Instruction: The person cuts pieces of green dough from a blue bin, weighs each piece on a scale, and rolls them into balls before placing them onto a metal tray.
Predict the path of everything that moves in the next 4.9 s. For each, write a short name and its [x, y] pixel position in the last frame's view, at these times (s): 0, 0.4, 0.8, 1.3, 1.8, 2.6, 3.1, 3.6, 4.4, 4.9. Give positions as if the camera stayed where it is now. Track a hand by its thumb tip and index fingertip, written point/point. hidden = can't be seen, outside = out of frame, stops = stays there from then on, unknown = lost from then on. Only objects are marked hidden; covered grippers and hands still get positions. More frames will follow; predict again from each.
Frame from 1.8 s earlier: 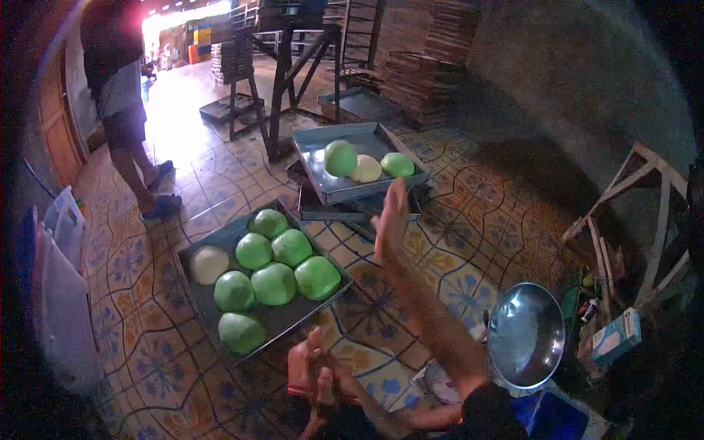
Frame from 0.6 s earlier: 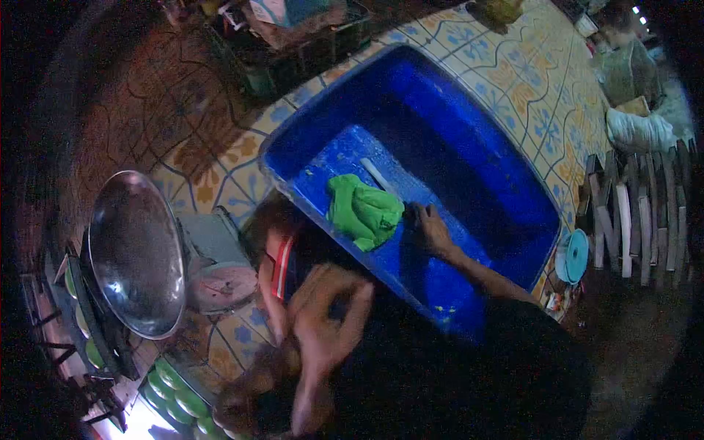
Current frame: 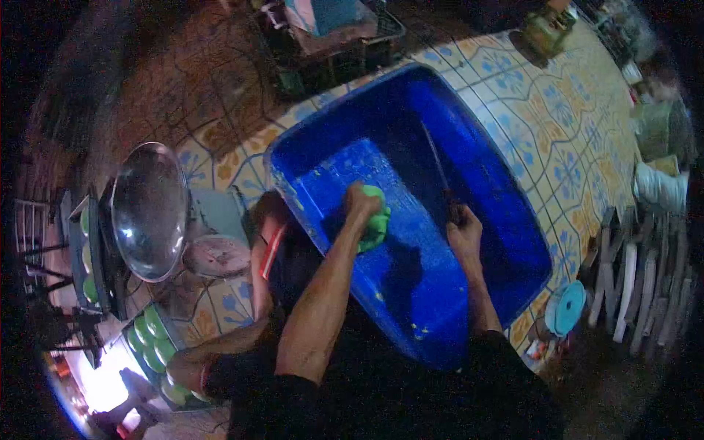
lump of green dough: [371, 218] [203, 198] [136, 193] [155, 219] [155, 219] [155, 219] [155, 219] [156, 212] [211, 323] [226, 315]
knife with dark handle: [442, 176] [438, 191] [398, 190] [387, 213] [392, 206] [375, 210] stops
left hand: [375, 201]/[365, 190] [181, 241]/[124, 156] [127, 216]/[111, 177] [135, 248]/[109, 228] [115, 286]/[112, 280] [179, 323]/[180, 309] [169, 325]/[161, 310] [155, 246]/[147, 240] [176, 370]/[181, 342] [187, 358]/[187, 340]
right hand: [454, 220]/[454, 208] [437, 221]/[441, 213] [394, 208]/[396, 200] [401, 232]/[404, 227] [403, 235]/[409, 225] [317, 196]/[294, 205] [178, 388]/[161, 353] [144, 241]/[132, 239] [161, 317]/[166, 307] [165, 335]/[164, 308]

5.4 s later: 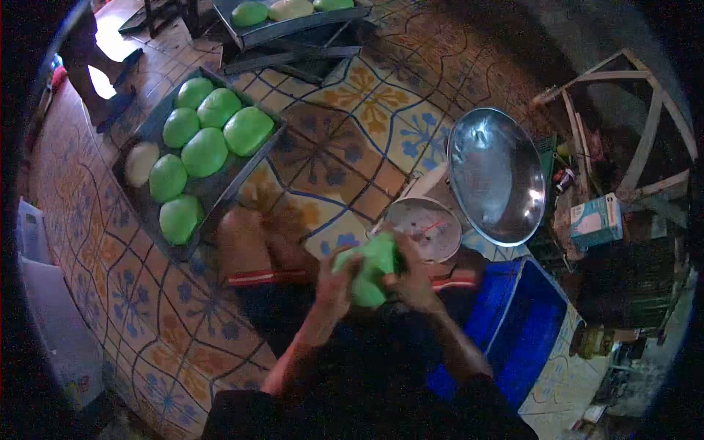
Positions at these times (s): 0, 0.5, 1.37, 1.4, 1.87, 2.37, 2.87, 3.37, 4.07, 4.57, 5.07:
lump of green dough: [371, 269] [376, 283] [371, 243] [373, 239] [360, 165] outside outside outside outside hidden hidden
knife with dark handle: [502, 335] [502, 335] [502, 335] [502, 335] [502, 335] [502, 335] [502, 335] [502, 335] [502, 335] [489, 318] [630, 233]
left hand: [349, 245]/[360, 243] [364, 248]/[364, 242] [372, 268]/[369, 226] [371, 257]/[370, 223] [312, 194]/[271, 130] [229, 197]/[211, 170] [328, 216]/[296, 184] [278, 290]/[240, 259] [366, 215]/[360, 201] [405, 219]/[394, 214] [444, 185]/[445, 169]
right hand: [375, 265]/[387, 231] [368, 269]/[378, 251] [351, 253]/[356, 201] [350, 247]/[362, 192] [382, 114]/[335, 98] [226, 177]/[234, 142] [398, 335]/[397, 289] [470, 356]/[493, 341] [513, 328]/[503, 329] [490, 325]/[496, 324] [630, 249]/[632, 243]

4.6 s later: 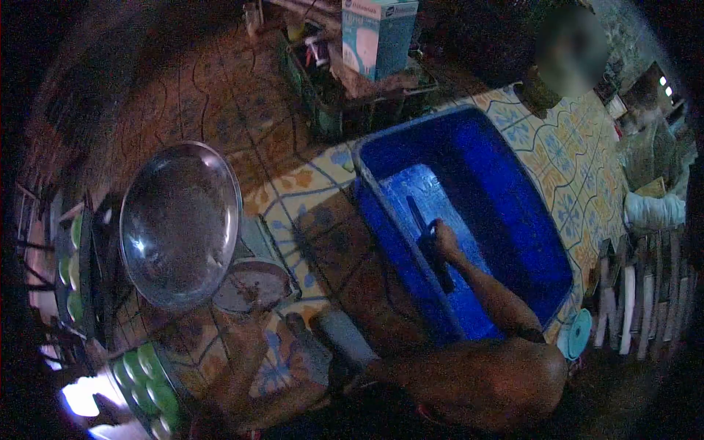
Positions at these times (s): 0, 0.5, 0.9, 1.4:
knife with dark handle: [422, 225] outside [375, 1] [383, 19]
left hand: [239, 300]/[240, 296] [234, 228]/[221, 218] [245, 234]/[236, 232] [301, 239]/[295, 234]
right hand: [428, 233]/[434, 224] outside outside [426, 192]/[422, 187]

